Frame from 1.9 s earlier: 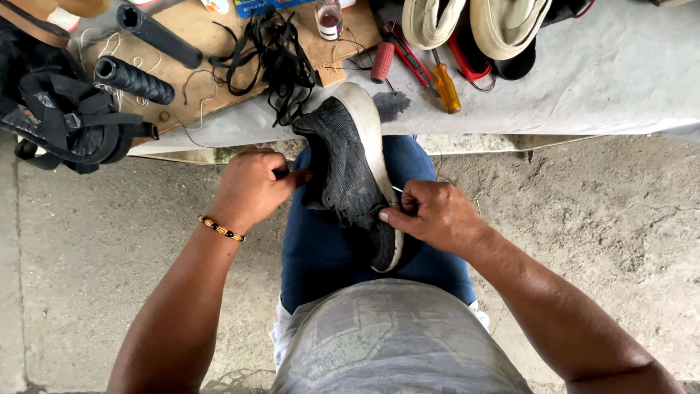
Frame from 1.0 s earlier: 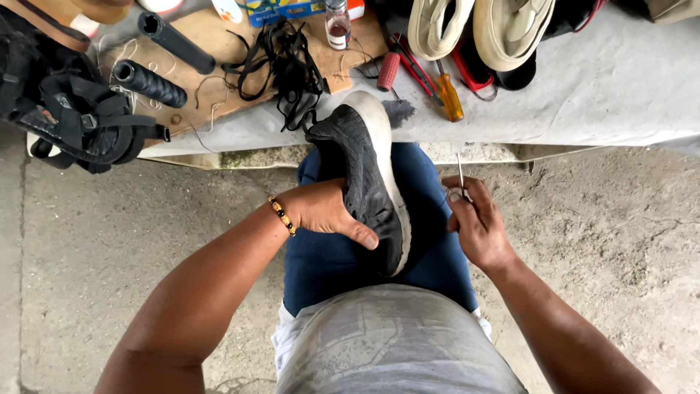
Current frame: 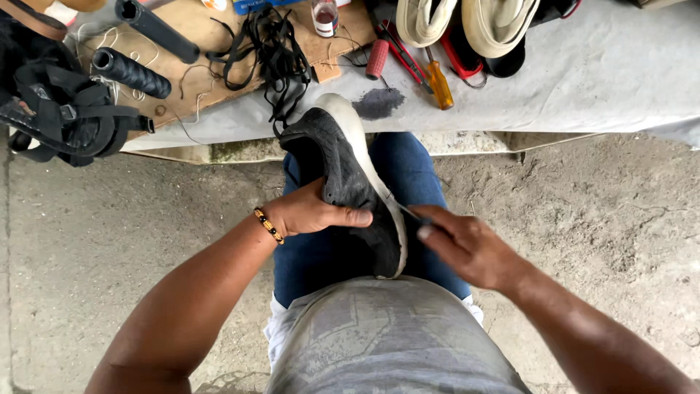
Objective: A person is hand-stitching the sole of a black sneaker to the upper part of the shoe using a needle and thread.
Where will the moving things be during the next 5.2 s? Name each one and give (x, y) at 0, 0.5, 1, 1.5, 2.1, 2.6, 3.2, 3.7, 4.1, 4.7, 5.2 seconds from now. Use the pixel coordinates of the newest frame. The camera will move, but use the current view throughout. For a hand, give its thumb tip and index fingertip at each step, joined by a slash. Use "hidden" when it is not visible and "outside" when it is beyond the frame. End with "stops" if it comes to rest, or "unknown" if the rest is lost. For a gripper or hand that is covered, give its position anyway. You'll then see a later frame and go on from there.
black sneaker with white sole: (352, 181) (352, 164) (348, 166) stops
stitching awl with wooden handle: (423, 222) (431, 206) (425, 196) (422, 195) (421, 193) (422, 198) (423, 199) (412, 199) (406, 200) (401, 197) (410, 198)
left hand: (369, 223)/(377, 199) (375, 201)/(372, 188) (365, 199)/(365, 177) (363, 202)/(366, 182) (364, 201)/(367, 179) (364, 205)/(369, 184) (364, 204)/(370, 183) (367, 203)/(374, 184) (369, 202)/(375, 193) (372, 197)/(374, 182) (328, 159)/(312, 173)
right hand: (413, 234)/(405, 213) (438, 214)/(419, 193) (438, 201)/(419, 187) (441, 200)/(417, 191) (439, 199)/(417, 187) (439, 202)/(418, 191) (443, 201)/(418, 190) (431, 207)/(405, 191) (420, 205)/(396, 196) (416, 203)/(393, 190) (418, 198)/(401, 190)

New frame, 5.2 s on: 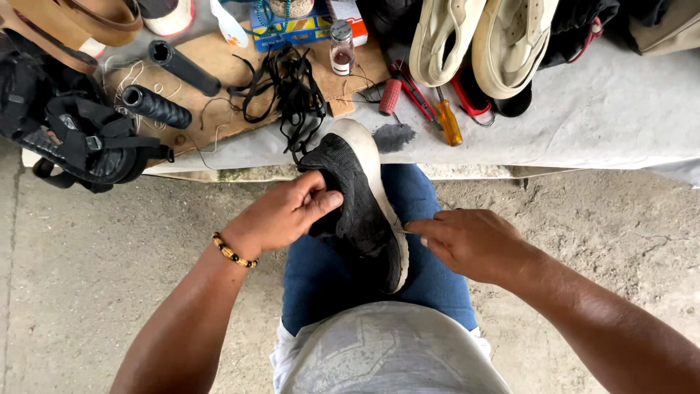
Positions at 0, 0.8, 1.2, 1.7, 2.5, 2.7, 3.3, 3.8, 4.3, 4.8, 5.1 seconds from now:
stitching awl with wooden handle: (419, 233) (419, 232) (419, 234) (418, 236) (419, 233) (422, 230) (446, 224) (448, 228) (417, 235) (429, 219) (434, 219)
left hand: (342, 197)/(324, 208) (308, 205)/(306, 195) (339, 217)/(336, 211) (334, 196)/(339, 196) (366, 222)/(365, 203) (364, 219)/(361, 201) (357, 210)/(351, 198) (353, 213)/(345, 208) (303, 189)/(290, 196) (308, 193)/(287, 206) (314, 194)/(293, 205)
right hand: (427, 235)/(410, 225) (425, 234)/(410, 224) (425, 235)/(409, 224) (409, 237)/(409, 229) (408, 234)/(409, 229) (407, 233)/(424, 235) (408, 236)/(453, 238) (426, 232)/(441, 249) (399, 248)/(414, 242) (428, 215)/(419, 217) (434, 216)/(428, 218)

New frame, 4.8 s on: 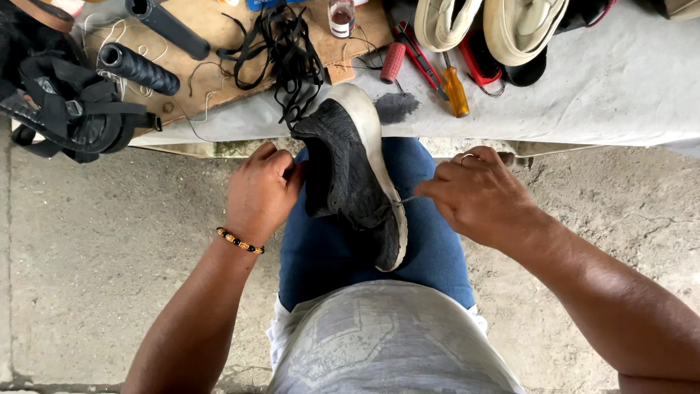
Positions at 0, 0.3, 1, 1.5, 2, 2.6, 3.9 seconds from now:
black sneaker with white sole: (352, 174) (352, 174) (352, 174) (352, 174) (354, 173) (351, 174) (360, 188)
stitching awl with wooden handle: (432, 193) (437, 193) (546, 190) (427, 196) (422, 201) (416, 205) (433, 243)
left hand: (305, 165)/(284, 178) (312, 166)/(289, 177) (308, 160)/(295, 179) (325, 179)/(329, 177) (339, 193)/(335, 195) (322, 187)/(291, 201) (378, 237)/(385, 208)
right hand: (431, 189)/(421, 190) (438, 190)/(431, 192) (565, 162)/(543, 120) (411, 203)/(410, 201) (398, 218)/(405, 197) (391, 217)/(417, 218) (417, 262)/(418, 224)

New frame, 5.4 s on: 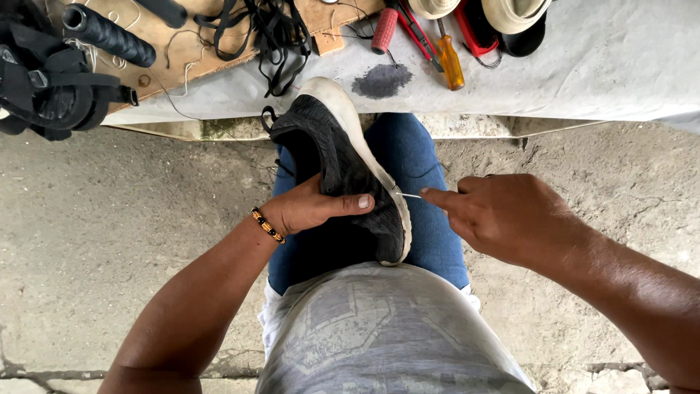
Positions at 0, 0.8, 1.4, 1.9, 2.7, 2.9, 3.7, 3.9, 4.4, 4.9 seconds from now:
stitching awl with wooden handle: (433, 199) (428, 197) (410, 195) (416, 187) (421, 191) (423, 192) (420, 196) (421, 198) (431, 187) (430, 193)
left hand: (370, 203)/(380, 175) (367, 202)/(376, 187) (375, 209)/(382, 194) (372, 204)/(375, 183) (283, 175)/(288, 167) (288, 178)/(289, 176) (351, 187)/(369, 169) (347, 202)/(378, 185) (354, 200)/(365, 186) (325, 178)/(319, 171)
right hand: (452, 210)/(427, 189) (449, 206)/(421, 194) (431, 202)/(404, 195) (435, 188)/(413, 184) (422, 193)/(414, 187) (423, 193)/(416, 189) (410, 197)/(402, 183) (411, 200)/(404, 186) (406, 212)/(439, 195) (401, 216)/(420, 208)

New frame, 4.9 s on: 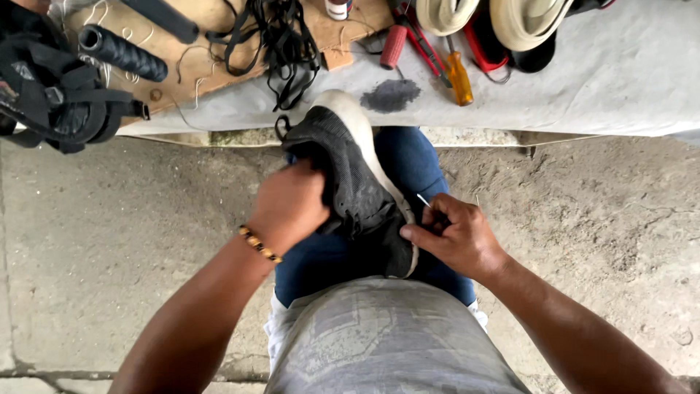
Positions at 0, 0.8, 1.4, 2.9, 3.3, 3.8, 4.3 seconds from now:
stitching awl with wooden handle: (434, 211) (436, 202) (441, 211) (458, 232) (425, 208) (421, 211) (444, 211)
left hand: (329, 195)/(324, 188) (290, 175)/(282, 162) (319, 202)/(318, 196) (325, 203)/(318, 199) (333, 209)/(323, 204) (311, 200)/(276, 207) (302, 205)/(286, 204)
right hand: (405, 234)/(424, 226) (435, 200)/(427, 201) (441, 212)/(434, 209) (450, 211)/(417, 199) (401, 228)/(410, 208) (395, 224)/(414, 221) (414, 229)/(421, 211)

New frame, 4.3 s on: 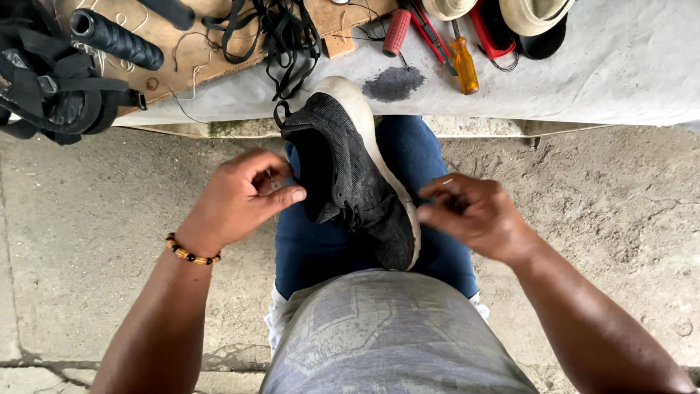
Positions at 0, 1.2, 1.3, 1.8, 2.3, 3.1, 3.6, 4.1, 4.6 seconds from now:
stitching awl with wooden handle: (448, 199) (449, 221) (449, 222) (447, 220) stops
left hand: (304, 193)/(288, 191) (370, 220)/(387, 194) (370, 219)/(386, 193) (370, 221)/(386, 196) (370, 221)/(388, 194) (370, 227)/(390, 204) (368, 229)/(386, 208) (378, 237)/(389, 215) (375, 238)/(390, 215)
right hand: (417, 217)/(424, 200) (465, 235)/(437, 212) (466, 233)/(438, 213) (467, 235)/(438, 216) (466, 242)/(441, 211) (468, 233)/(435, 212) (465, 225)/(430, 213) (471, 235)/(440, 210) (469, 238)/(437, 208)

